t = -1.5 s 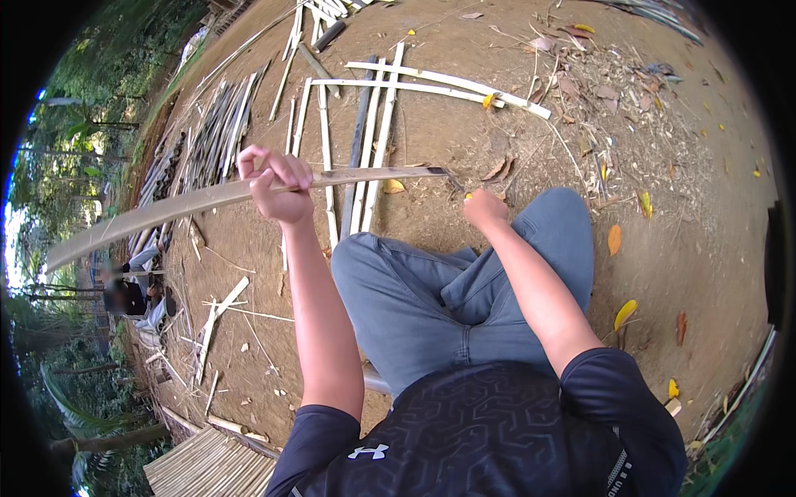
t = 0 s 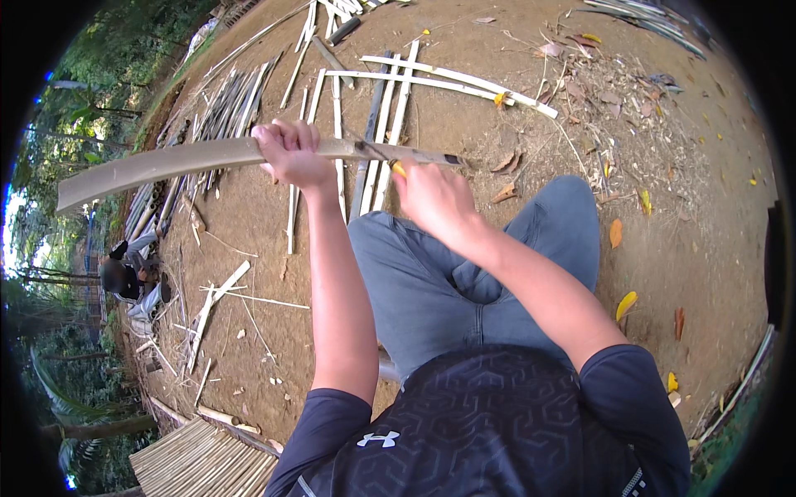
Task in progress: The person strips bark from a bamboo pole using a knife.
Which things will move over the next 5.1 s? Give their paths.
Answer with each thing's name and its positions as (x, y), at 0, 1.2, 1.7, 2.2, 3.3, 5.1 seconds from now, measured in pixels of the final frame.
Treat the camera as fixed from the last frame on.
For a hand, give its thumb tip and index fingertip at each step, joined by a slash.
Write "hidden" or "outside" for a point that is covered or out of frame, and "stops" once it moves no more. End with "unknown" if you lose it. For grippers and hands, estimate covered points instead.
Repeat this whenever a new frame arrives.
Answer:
long split bamboo strip with a dark tip: (276, 149) (281, 127) (285, 128) (284, 131) (297, 144) (352, 233)
knife with a yellow handle: (391, 163) (423, 154) (433, 156) (446, 162) (443, 167) (441, 187)
left hand: (253, 130)/(280, 143) (276, 104)/(300, 125) (284, 104)/(306, 126) (278, 106)/(301, 129) (253, 127)/(267, 144) (360, 204)/(372, 220)
right hand: (404, 179)/(414, 181) (429, 165)/(438, 169) (437, 171)/(447, 175) (451, 176)/(457, 183) (450, 180)/(454, 178) (451, 187)/(460, 194)

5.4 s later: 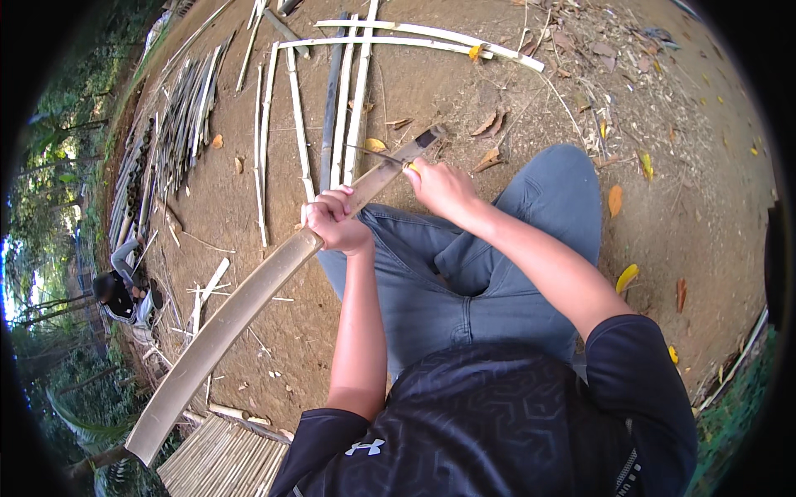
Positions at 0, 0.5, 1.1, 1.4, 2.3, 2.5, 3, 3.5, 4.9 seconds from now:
long split bamboo strip with a dark tip: (306, 241) (301, 236) (288, 223) (289, 220) (288, 217) (289, 215) (287, 218) stops
knife with a yellow handle: (400, 163) (418, 154) (417, 149) (424, 146) (437, 138) (450, 134) (444, 131) (437, 134) (453, 134)
left hand: (312, 204)/(330, 219) (311, 198)/(329, 212) (298, 184)/(320, 197) (299, 184)/(320, 195) (297, 183)/(318, 196) (295, 182)/(317, 195) (298, 183)/(319, 196) (297, 181)/(321, 194) (298, 189)/(318, 203)
right hand: (418, 166)/(429, 171) (427, 152)/(437, 159) (427, 151)/(437, 155) (430, 150)/(442, 152) (441, 140)/(454, 142) (449, 137)/(461, 141) (448, 136)/(460, 141) (444, 130)/(455, 135) (448, 136)/(460, 141)

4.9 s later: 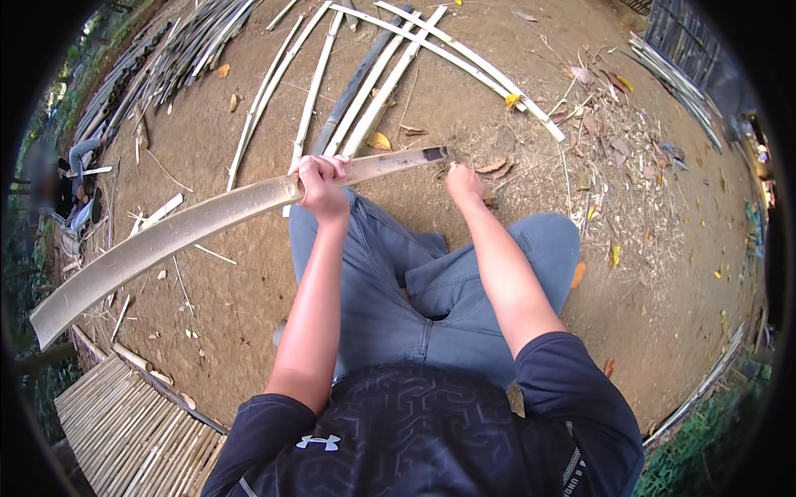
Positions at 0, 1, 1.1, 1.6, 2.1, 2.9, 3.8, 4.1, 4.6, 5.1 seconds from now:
long split bamboo strip with a dark tip: (284, 190) (279, 182) (279, 183) (292, 155) (335, 83) (308, 104) (317, 99) (306, 98) (298, 111) (287, 105)
knife with a yellow handle: (451, 162) (455, 162) (462, 167) (460, 162) (467, 162) (420, 153) (436, 159) (421, 146) (419, 146) (432, 154)
left hand: (304, 159)/(319, 182) (300, 153)/(313, 172) (302, 153)/(315, 173) (332, 119)/(353, 143) (403, 85)/(372, 74) (335, 72)/(362, 99) (353, 70)/(381, 101) (335, 64)/(359, 93) (333, 77)/(360, 104) (312, 70)/(345, 98)
right hand: (447, 162)/(455, 170) (457, 167)/(461, 175) (460, 163)/(465, 173) (466, 168)/(464, 184) (472, 171)/(470, 183) (439, 177)/(433, 196) (446, 178)/(443, 208) (431, 166)/(425, 191) (434, 167)/(432, 193) (445, 172)/(440, 195)

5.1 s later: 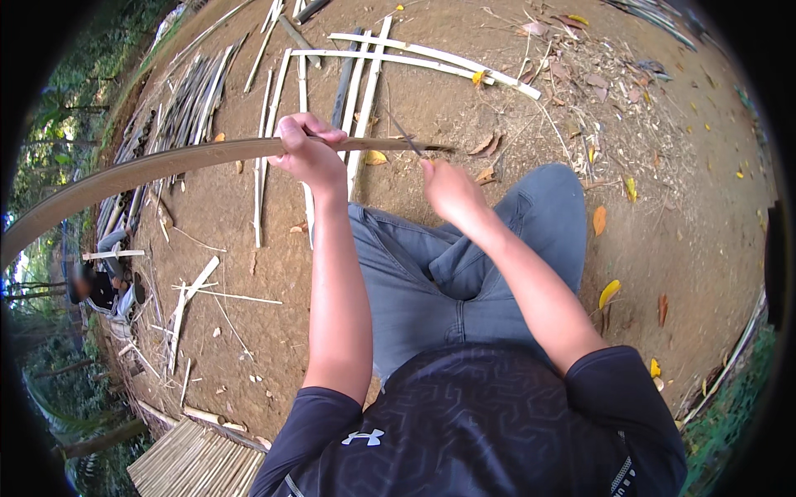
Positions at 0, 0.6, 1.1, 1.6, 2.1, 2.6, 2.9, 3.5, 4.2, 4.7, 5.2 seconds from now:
long split bamboo strip with a dark tip: (271, 147) (260, 144) (261, 144) (257, 143) (261, 143) (259, 137) (257, 134) (250, 139) (255, 128) (240, 155) (265, 150)
knife with a yellow handle: (417, 149) (387, 147) (419, 150) (424, 153) (435, 151) (437, 153) (439, 156) (443, 158) (453, 162) (386, 152) (385, 155)
left hand: (280, 115)/(314, 127) (258, 118)/(297, 124) (264, 120)/(299, 126) (242, 124)/(293, 130) (247, 126)/(299, 131) (231, 121)/(285, 123) (226, 122)/(282, 124) (215, 129)/(268, 126) (219, 119)/(274, 119) (232, 137)/(271, 138) (266, 121)/(302, 133)
right hand: (432, 161)/(437, 184) (403, 155)/(413, 179) (424, 159)/(430, 182) (429, 164)/(435, 191) (438, 157)/(442, 177) (441, 159)/(442, 174) (443, 161)/(445, 175) (448, 161)/(451, 174) (452, 159)/(452, 172) (397, 164)/(406, 180) (399, 168)/(413, 192)

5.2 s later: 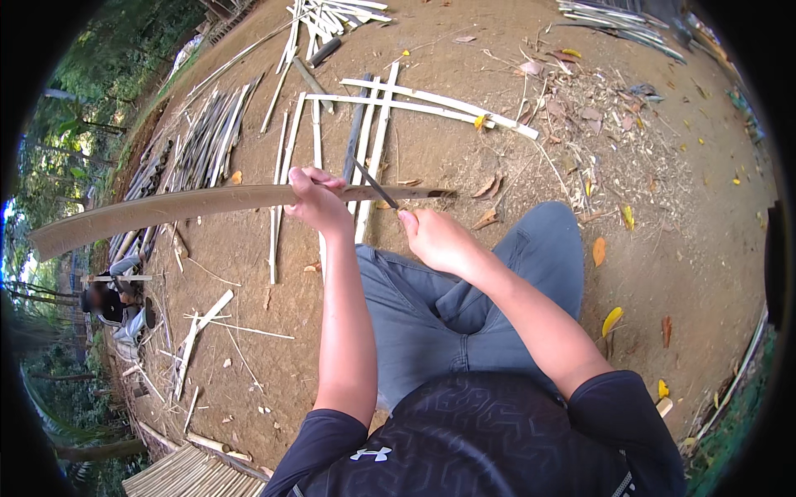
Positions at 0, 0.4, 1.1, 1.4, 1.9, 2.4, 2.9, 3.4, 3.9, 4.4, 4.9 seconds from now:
long split bamboo strip with a dark tip: (286, 195) (286, 200) (279, 204) (280, 206) (288, 201) (279, 199) (282, 183) (271, 189) (276, 189) (269, 199) (270, 195)
knife with a yellow handle: (392, 203) (388, 204) (362, 197) (368, 202) (397, 200) (420, 198) (445, 198) (441, 207) (429, 200) (442, 206) (443, 201)
left hand: (287, 170)/(318, 182) (283, 177)/(318, 183) (274, 187)/(314, 190) (278, 188)/(319, 192) (281, 184)/(326, 191) (265, 189)/(315, 192) (259, 177)/(311, 183) (246, 179)/(295, 180) (256, 175)/(301, 182) (246, 183)/(286, 185) (248, 177)/(279, 182)
right hand: (403, 214)/(417, 235) (405, 212)/(419, 235) (379, 204)/(397, 223) (377, 206)/(397, 225) (401, 204)/(417, 225) (416, 208)/(427, 232) (440, 206)/(445, 220) (445, 208)/(451, 217) (428, 201)/(432, 216) (446, 209)/(451, 223) (448, 202)/(452, 212)

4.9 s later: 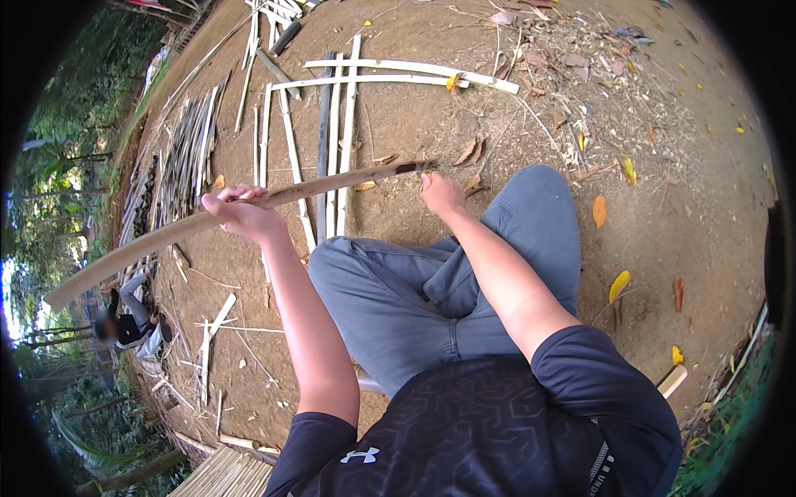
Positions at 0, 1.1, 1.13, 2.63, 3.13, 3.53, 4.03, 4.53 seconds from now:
long split bamboo strip with a dark tip: (226, 214) (227, 212) (225, 212) (233, 205) (234, 198) (232, 186) (235, 177) (235, 165)
knife with a yellow handle: (423, 174) (429, 165) (427, 165) (445, 140) (453, 195) (442, 208) (427, 231) (427, 253)
left hand: (200, 203)/(234, 198) (196, 203)/(228, 199) (196, 203)/(227, 199) (208, 193)/(232, 192) (214, 180)/(243, 180) (218, 166)/(241, 163) (221, 155)/(249, 158) (231, 141)/(259, 142)
right hand: (428, 174)/(434, 183) (429, 168)/(434, 178) (428, 169)/(434, 179) (447, 148)/(453, 162) (468, 198)/(474, 187) (460, 213)/(454, 193) (442, 248)/(437, 235) (394, 176)/(396, 142)

